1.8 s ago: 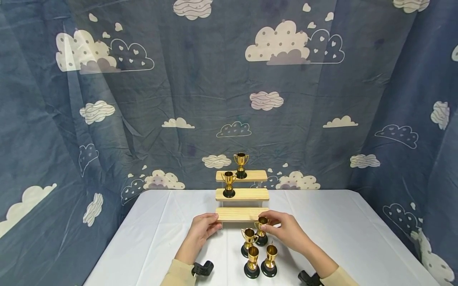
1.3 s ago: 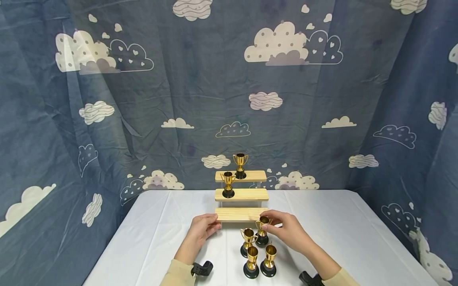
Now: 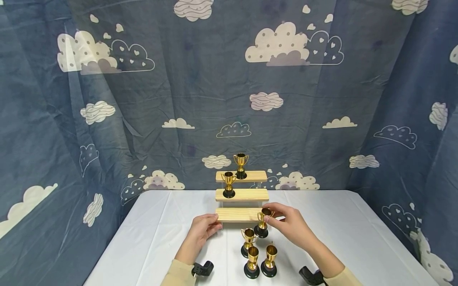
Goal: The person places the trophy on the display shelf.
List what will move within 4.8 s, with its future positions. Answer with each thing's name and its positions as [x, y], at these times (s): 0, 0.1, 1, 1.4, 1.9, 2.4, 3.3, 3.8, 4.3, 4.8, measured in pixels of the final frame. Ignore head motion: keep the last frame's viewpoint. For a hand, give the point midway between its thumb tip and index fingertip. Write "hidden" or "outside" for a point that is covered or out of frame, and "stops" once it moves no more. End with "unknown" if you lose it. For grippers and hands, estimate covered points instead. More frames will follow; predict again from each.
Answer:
small gold trophy with black base: [263, 223] [263, 222] [260, 215] [258, 207] [256, 202] [254, 196] [254, 185] stops
right hand: [268, 211] [268, 211] [265, 204] [263, 196] [262, 190] [259, 185] [258, 174] stops

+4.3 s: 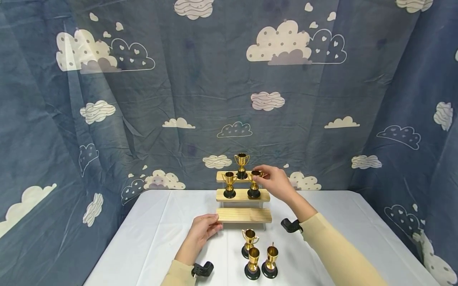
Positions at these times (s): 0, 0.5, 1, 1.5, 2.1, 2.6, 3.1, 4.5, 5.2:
right hand: [258, 173] [257, 175] [256, 175] [257, 174] [262, 172] [268, 170] [274, 173] [275, 215] [274, 233]

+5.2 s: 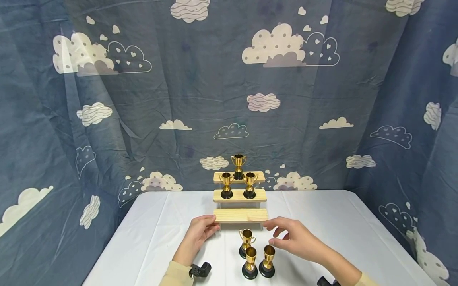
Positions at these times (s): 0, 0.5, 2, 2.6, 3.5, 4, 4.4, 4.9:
small gold trophy with black base: [268, 261] [268, 261] [269, 262] [272, 262] [277, 258] [278, 256] [278, 254] [278, 252]
right hand: [271, 232] [270, 244] [272, 252] [273, 251] [277, 246] [279, 245] [280, 242] [280, 239]

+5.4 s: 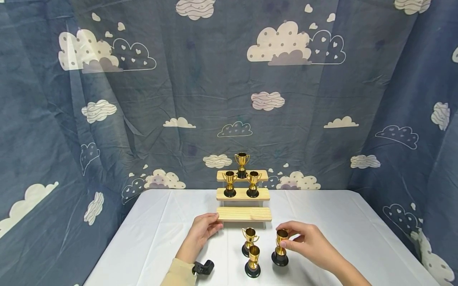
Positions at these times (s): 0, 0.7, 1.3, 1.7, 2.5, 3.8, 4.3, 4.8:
small gold trophy with black base: [281, 247] [277, 238] [272, 232] [269, 228] [265, 227] [259, 218] [256, 216] [253, 212]
right hand: [283, 234] [279, 226] [275, 218] [273, 216] [268, 215] [262, 207] [259, 205] [256, 201]

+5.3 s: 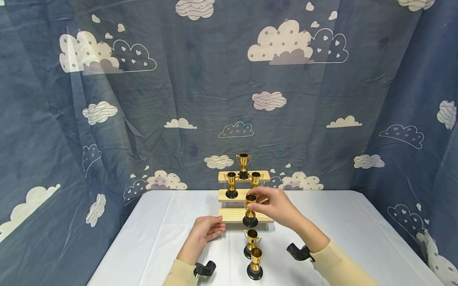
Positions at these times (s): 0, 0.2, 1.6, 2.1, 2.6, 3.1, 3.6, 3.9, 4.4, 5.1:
small gold trophy with black base: [250, 211] [249, 210] [242, 206] [238, 206] [236, 206] [235, 208] [234, 207] stops
right hand: [253, 200] [251, 200] [245, 196] [242, 196] [239, 196] [238, 199] stops

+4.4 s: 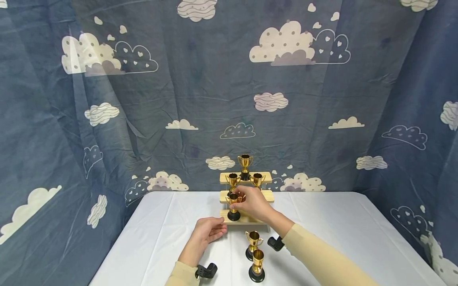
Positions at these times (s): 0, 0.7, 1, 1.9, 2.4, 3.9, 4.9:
right hand: [237, 200] [237, 201] [237, 201] [242, 200] [248, 199] [256, 227] [257, 236]

